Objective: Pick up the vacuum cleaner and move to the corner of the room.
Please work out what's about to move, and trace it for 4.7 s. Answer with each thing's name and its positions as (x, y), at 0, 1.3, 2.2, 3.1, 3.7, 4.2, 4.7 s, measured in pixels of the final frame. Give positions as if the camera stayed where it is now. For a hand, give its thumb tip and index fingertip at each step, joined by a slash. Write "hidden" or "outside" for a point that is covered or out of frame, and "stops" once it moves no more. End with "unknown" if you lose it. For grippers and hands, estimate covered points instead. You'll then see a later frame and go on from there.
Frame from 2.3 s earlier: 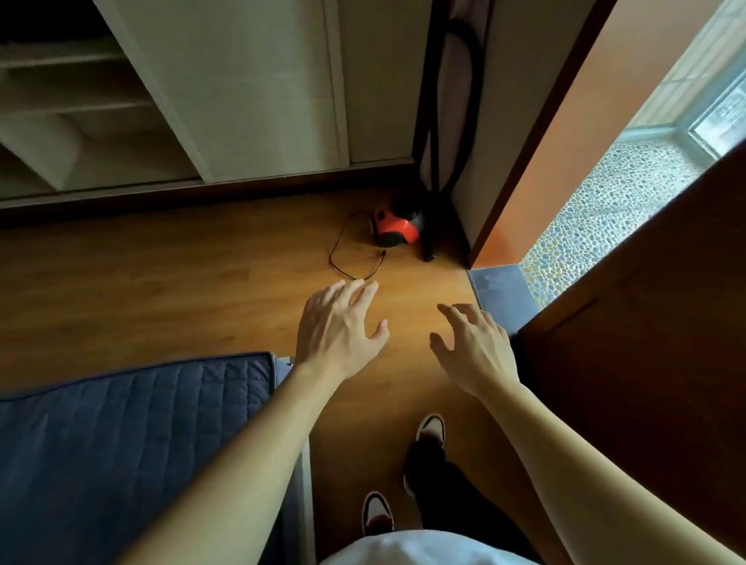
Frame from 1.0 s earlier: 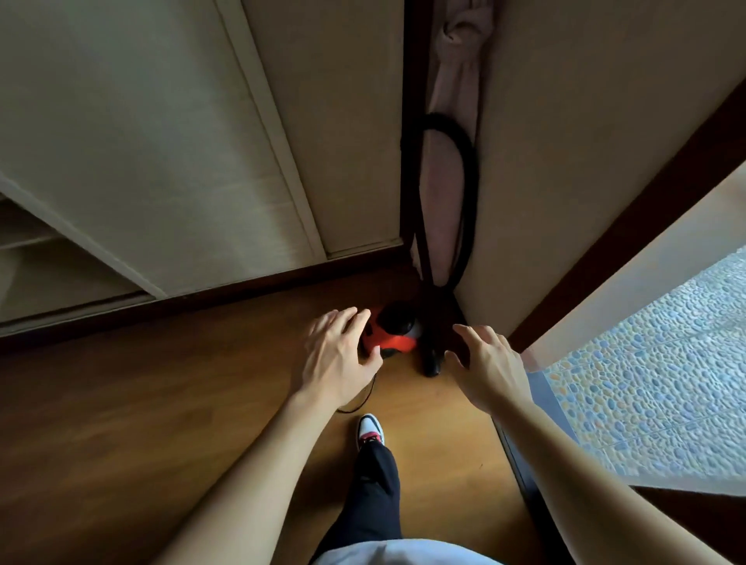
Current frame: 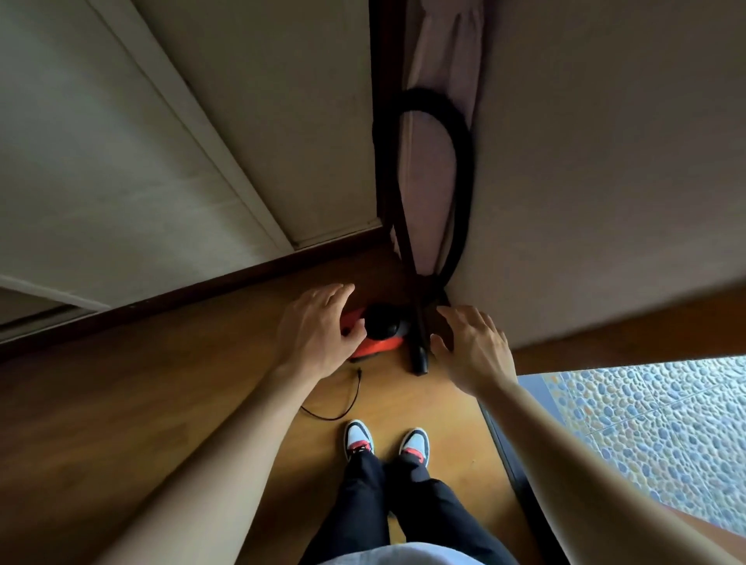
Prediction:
red and black vacuum cleaner: (378, 330) (379, 335) (375, 334) (370, 334) (316, 337) (269, 345) (196, 424)
black power cord: (321, 417) (321, 417) (321, 417) (321, 417) hidden hidden (234, 529)
left hand: (363, 317)/(350, 286) (394, 320)/(389, 312) (395, 319)/(389, 312) (378, 315)/(373, 314) (313, 289)/(300, 303) (225, 297)/(192, 334) (58, 421)/(48, 455)
right hand: (434, 336)/(442, 307) (410, 299)/(419, 288) (401, 293)/(406, 297) (388, 292)/(393, 294) (324, 241)/(341, 246) (219, 251)/(255, 246) (35, 353)/(76, 342)

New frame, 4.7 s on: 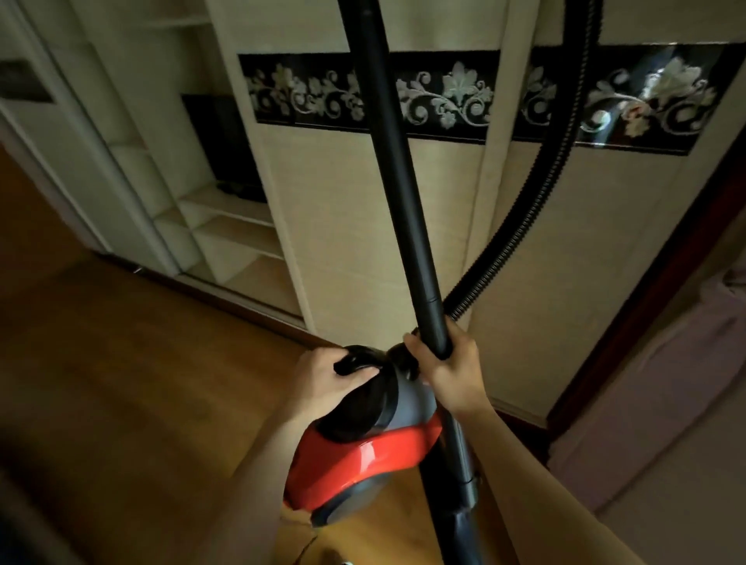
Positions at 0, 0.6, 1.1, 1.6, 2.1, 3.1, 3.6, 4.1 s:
red and black vacuum cleaner: (364, 439) (201, 394) (100, 325) (71, 290) (52, 246) outside outside outside
black power cord: (305, 548) outside (134, 467) (109, 447) (100, 421) hidden hidden outside
left hand: (376, 371)/(356, 382) (198, 337)/(170, 357) (103, 289)/(96, 303) (58, 266)/(55, 282) (34, 232)/(29, 244) outside outside outside
right hand: (408, 338)/(420, 345) (230, 299)/(240, 296) (119, 264)/(113, 251) (81, 235)/(80, 227) (59, 201)/(70, 207) outside outside outside

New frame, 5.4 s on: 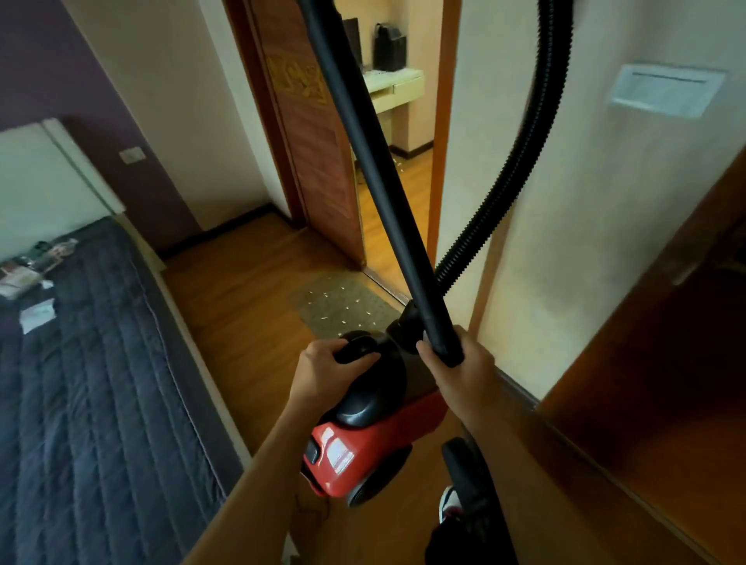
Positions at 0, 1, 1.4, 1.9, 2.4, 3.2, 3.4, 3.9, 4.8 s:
red and black vacuum cleaner: (371, 419) (297, 263) (226, 217) (185, 191) (174, 153) (147, 135) (137, 129) (142, 120) (173, 145)
black power cord: (312, 509) (220, 286) (202, 244) (171, 214) (162, 169) (133, 142) hidden hidden hidden
left hand: (374, 357)/(365, 357) (281, 238)/(272, 253) (221, 198)/(215, 207) (179, 173)/(172, 184) (168, 139)/(166, 145) (146, 126)/(142, 128) (139, 120)/(136, 124) (144, 114)/(140, 118) (176, 145)/(173, 145)
right hand: (420, 347)/(430, 352) (306, 217)/(314, 217) (236, 182)/(244, 180) (197, 161)/(205, 162) (183, 129)/(188, 130) (158, 117)/(160, 117) (149, 111)/(152, 113) (157, 101)/(162, 103) (193, 127)/(193, 124)

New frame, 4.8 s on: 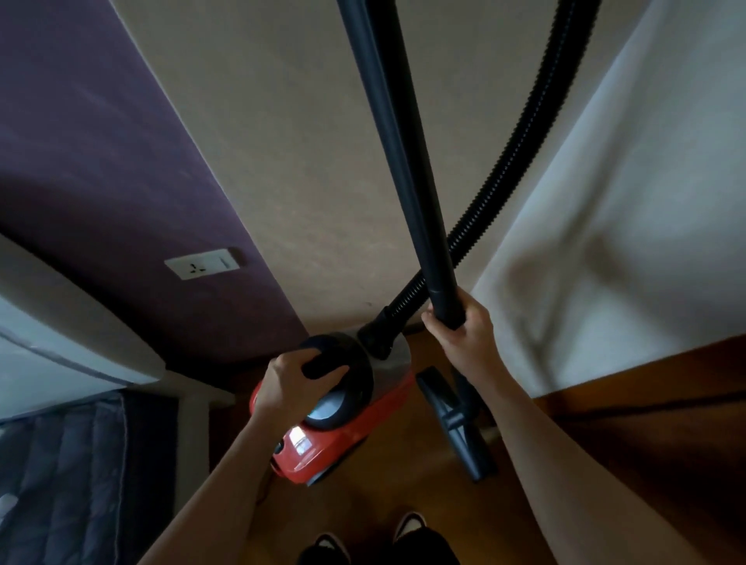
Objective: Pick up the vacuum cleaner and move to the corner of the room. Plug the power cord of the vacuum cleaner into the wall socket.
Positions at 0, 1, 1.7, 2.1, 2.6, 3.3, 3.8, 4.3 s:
red and black vacuum cleaner: (331, 408) (370, 397) stops
left hand: (340, 372)/(329, 377) (378, 381)/(376, 377) (384, 380)/(382, 375) (385, 380)/(385, 368) (389, 383)/(391, 372) (392, 381)/(391, 371) (390, 382)/(389, 371) (362, 390)/(361, 375)
right hand: (423, 316)/(432, 317) (418, 347)/(419, 346) (429, 342)/(431, 339) (433, 338)/(434, 338) (441, 341)/(449, 338) (440, 341)/(444, 343) (441, 351)/(456, 344) (385, 379)/(386, 371)

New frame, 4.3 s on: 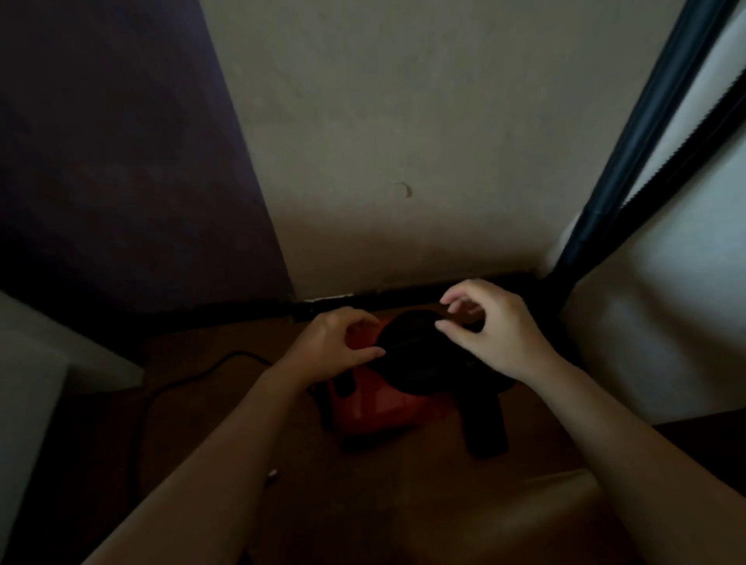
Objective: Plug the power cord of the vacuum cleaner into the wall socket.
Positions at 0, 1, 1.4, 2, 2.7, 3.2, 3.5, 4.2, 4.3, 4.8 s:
black power cord: (152, 396) (152, 396) (152, 396) (144, 391) (184, 395) (191, 408) (249, 439) (245, 483) (246, 497) (260, 510)
left hand: (382, 352)/(380, 324) (312, 428)/(312, 389) (316, 423)/(315, 394) (321, 417)/(311, 409) (298, 435)/(298, 435) (308, 399)/(316, 374) (312, 386)/(315, 380) (309, 415)/(303, 426) (314, 416)/(311, 427) (324, 414)/(322, 432)
right hand: (439, 323)/(442, 305) (353, 394)/(348, 354) (362, 380)/(356, 342) (352, 375)/(351, 350) (354, 375)/(359, 348) (352, 374)/(359, 348) (353, 372)/(361, 348) (350, 377)/(353, 351) stops

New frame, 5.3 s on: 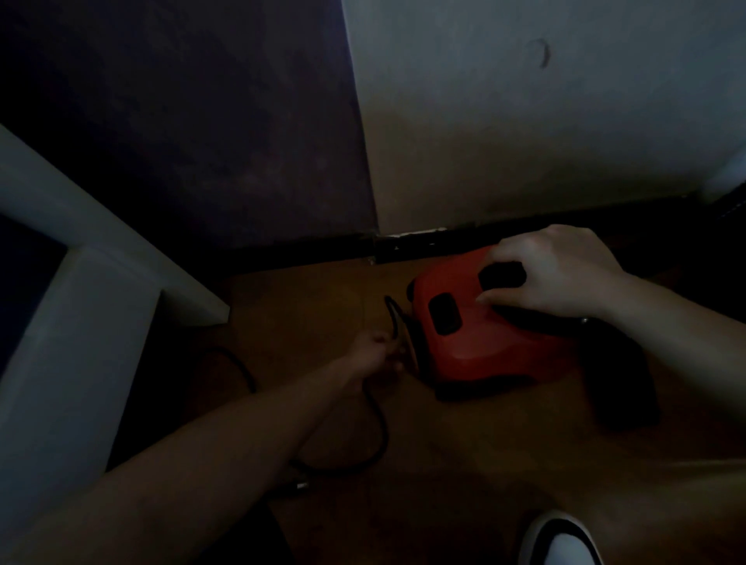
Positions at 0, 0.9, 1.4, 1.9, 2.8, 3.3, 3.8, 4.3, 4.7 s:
black power cord: (350, 468) (346, 462) (353, 466) (361, 448) (355, 452) (354, 464) (375, 446) (376, 436) (370, 431)
left hand: (398, 348)/(399, 351) (411, 371)/(398, 383) (427, 372)/(422, 385) (390, 355)/(391, 364) (428, 359)/(414, 364) (410, 400)/(404, 401) (384, 331)/(378, 298) (421, 322)/(409, 328) (419, 334)/(413, 344)

